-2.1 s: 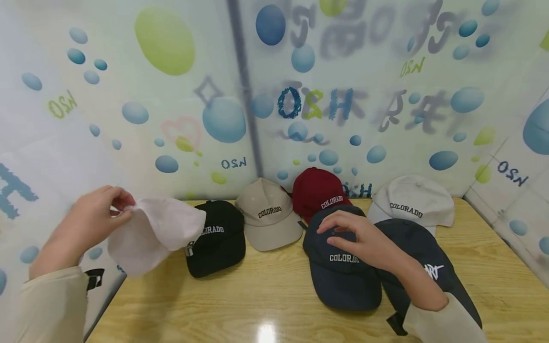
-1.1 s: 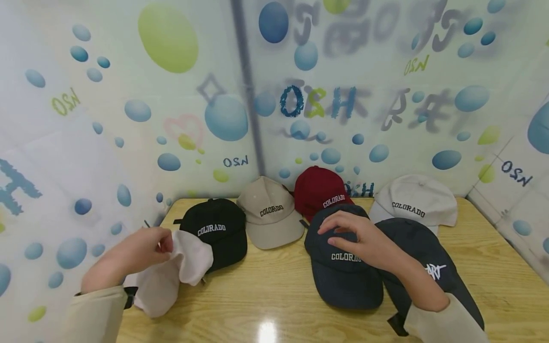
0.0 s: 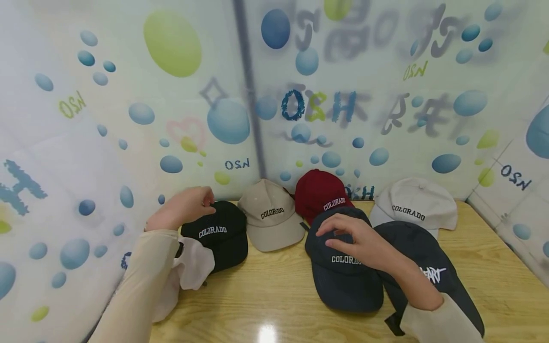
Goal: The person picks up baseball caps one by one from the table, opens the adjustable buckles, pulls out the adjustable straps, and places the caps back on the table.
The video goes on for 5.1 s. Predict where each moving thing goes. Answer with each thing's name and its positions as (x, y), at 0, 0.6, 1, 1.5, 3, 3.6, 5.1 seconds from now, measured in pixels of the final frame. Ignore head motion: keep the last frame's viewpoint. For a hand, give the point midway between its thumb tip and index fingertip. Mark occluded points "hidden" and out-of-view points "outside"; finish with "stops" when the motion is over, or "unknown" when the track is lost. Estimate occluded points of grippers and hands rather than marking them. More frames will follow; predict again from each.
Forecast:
black COLORADO baseball cap: (218, 234) (218, 234) (222, 234) (223, 237) (253, 215) (280, 226) (267, 236)
left hand: (209, 209) (210, 201) (209, 204) (213, 205) (231, 174) (257, 191) (290, 257)
right hand: (316, 239) (311, 242) (311, 244) (303, 249) (308, 237) (314, 216) (296, 253)

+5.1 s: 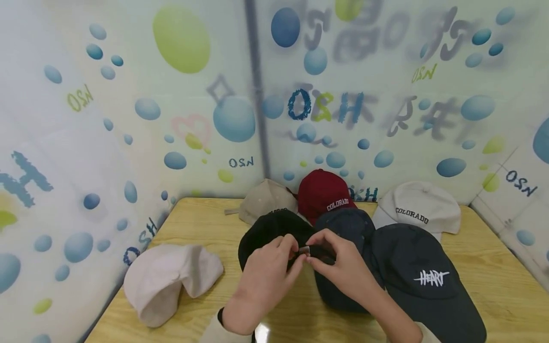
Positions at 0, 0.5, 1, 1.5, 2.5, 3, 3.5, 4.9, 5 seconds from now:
black COLORADO baseball cap: (274, 235) (279, 229) (291, 222) (287, 226) (286, 229) (287, 229) (288, 230) (289, 226) (290, 226)
right hand: (301, 253) (305, 252) (307, 261) (309, 256) (311, 258) (311, 261) (309, 262) (314, 256) (314, 256)

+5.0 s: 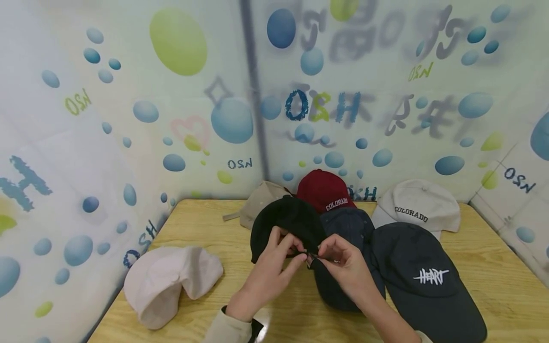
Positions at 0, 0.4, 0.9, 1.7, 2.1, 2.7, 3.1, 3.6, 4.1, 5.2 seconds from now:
black COLORADO baseball cap: (288, 226) (288, 225) (286, 225) (289, 223) (288, 224) (286, 225) (285, 226) (284, 226) (281, 226) (275, 238)
left hand: (300, 254) (293, 251) (290, 249) (297, 246) (298, 244) (292, 245) (285, 244) (285, 244) (279, 247) (289, 251)
right hand: (313, 256) (315, 256) (319, 256) (314, 246) (310, 249) (306, 253) (307, 254) (308, 252) (313, 249) (297, 258)

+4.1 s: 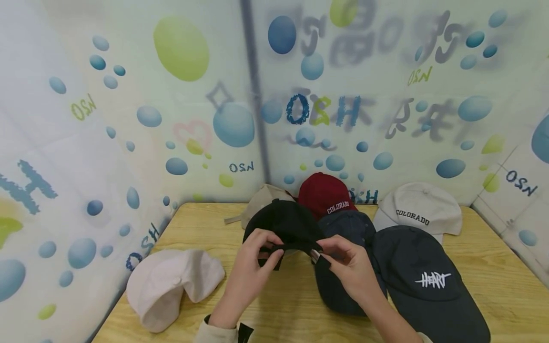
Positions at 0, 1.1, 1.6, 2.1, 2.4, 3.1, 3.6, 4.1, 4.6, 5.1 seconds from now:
black COLORADO baseball cap: (282, 229) (276, 240) (274, 243) (277, 249) (281, 254) (279, 265) (264, 254) (223, 209) (208, 205) (212, 220)
left hand: (280, 249) (290, 254) (284, 264) (271, 266) (257, 260) (258, 239) (248, 219) (201, 179) (187, 177) (198, 198)
right hand: (313, 251) (298, 260) (302, 260) (312, 255) (322, 252) (319, 257) (318, 261) (323, 262) stops

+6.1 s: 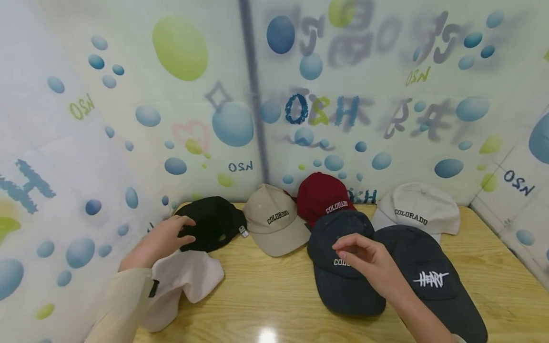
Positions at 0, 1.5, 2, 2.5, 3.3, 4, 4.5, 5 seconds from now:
navy COLORADO baseball cap: (346, 262) (346, 262) (346, 262) (345, 263) (345, 263) (344, 268) (339, 269) (324, 265)
left hand: (190, 233) (208, 250) (216, 253) (222, 256) (238, 256) (253, 252) (260, 247) (268, 238)
right hand: (332, 250) (337, 213) (342, 212) (341, 213) (342, 212) (340, 214) (334, 218) (324, 221)

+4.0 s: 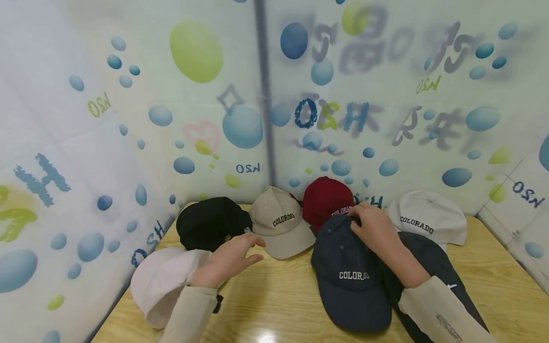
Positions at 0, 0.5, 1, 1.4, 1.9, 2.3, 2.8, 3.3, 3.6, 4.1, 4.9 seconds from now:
navy COLORADO baseball cap: (351, 272) (346, 272) (333, 267) (327, 269) (329, 271) (333, 273) (334, 270) (333, 252) (328, 247) (327, 245) (331, 249)
left hand: (260, 253) (267, 248) (275, 240) (284, 235) (294, 246) (300, 249) (309, 244) (319, 235) (319, 233) (319, 235) (307, 240)
right hand: (347, 218) (341, 222) (332, 225) (326, 230) (324, 236) (323, 236) (326, 262) (324, 264) (327, 260) (335, 258) (340, 250)

